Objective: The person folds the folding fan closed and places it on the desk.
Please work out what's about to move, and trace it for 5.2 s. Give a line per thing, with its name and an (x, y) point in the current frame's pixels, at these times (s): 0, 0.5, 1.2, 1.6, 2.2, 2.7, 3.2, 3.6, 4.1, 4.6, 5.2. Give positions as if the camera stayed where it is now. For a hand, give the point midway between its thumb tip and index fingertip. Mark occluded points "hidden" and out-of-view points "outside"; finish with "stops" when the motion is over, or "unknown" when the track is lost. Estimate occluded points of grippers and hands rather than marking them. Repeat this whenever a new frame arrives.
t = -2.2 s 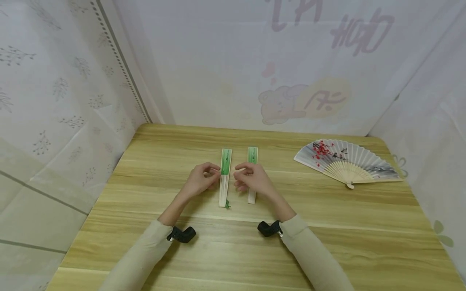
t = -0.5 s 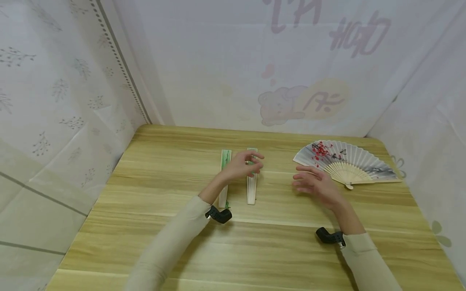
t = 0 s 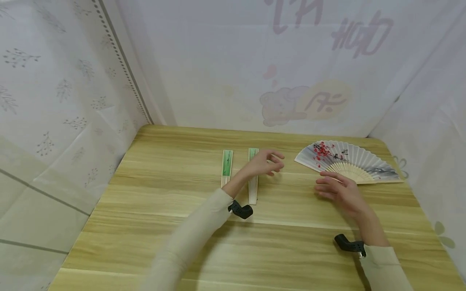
white folding fan with red blossoms: (349, 162) (349, 162) (349, 162) (349, 162) (349, 162) (348, 162) (348, 162) (348, 162) (349, 162) (342, 150) (309, 133)
left hand: (279, 162) (290, 163) (291, 159) (292, 159) (293, 159) (294, 161) (294, 160) (293, 162) (293, 161) (285, 147) (248, 135)
right hand: (318, 178) (347, 185) (366, 191) (367, 188) (363, 185) (360, 182) (357, 181) (358, 182) (361, 183) (353, 172) (320, 158)

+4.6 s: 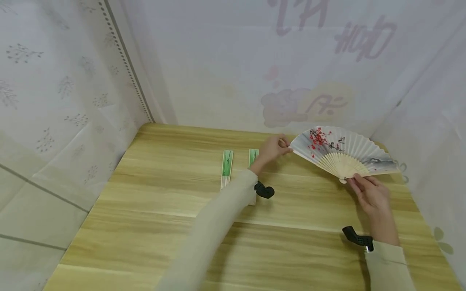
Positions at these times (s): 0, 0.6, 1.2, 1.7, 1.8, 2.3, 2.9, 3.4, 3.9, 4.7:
white folding fan with red blossoms: (342, 153) (311, 135) (274, 132) (275, 132) (276, 132) (273, 133) (270, 133) stops
left hand: (286, 149) (249, 136) (211, 137) (211, 137) (211, 137) (209, 140) (208, 137) (209, 135) (213, 129) (219, 124)
right hand: (353, 175) (320, 160) (288, 159) (288, 159) (288, 159) (287, 159) (281, 158) (279, 154) stops

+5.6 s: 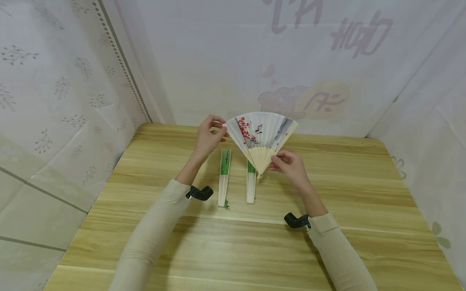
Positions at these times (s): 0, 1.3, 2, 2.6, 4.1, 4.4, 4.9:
white folding fan with red blossoms: (261, 142) (258, 148) (258, 151) (257, 154) (255, 157) stops
left hand: (219, 125) (229, 125) (235, 125) (238, 126) (238, 128) (240, 128) (242, 130)
right hand: (266, 159) (259, 161) (257, 164) (255, 165) (252, 167) stops

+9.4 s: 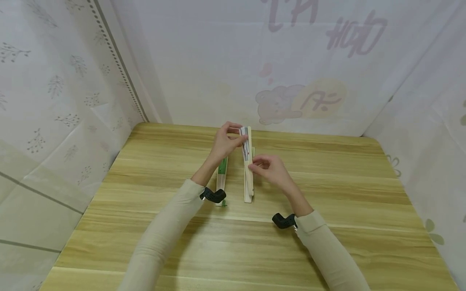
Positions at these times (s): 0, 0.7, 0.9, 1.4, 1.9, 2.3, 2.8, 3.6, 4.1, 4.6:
white folding fan with red blossoms: (248, 159) (245, 164) (249, 164) (256, 163) (260, 162) (261, 164) (261, 167) (270, 175) stops
left hand: (239, 132) (241, 134) (243, 139) (248, 160) (252, 160) (253, 168) (253, 171) (262, 179) (263, 181) (265, 182)
right hand: (243, 166) (239, 164) (243, 163) (250, 162) (253, 168) (255, 168) (258, 170) (267, 178) stops

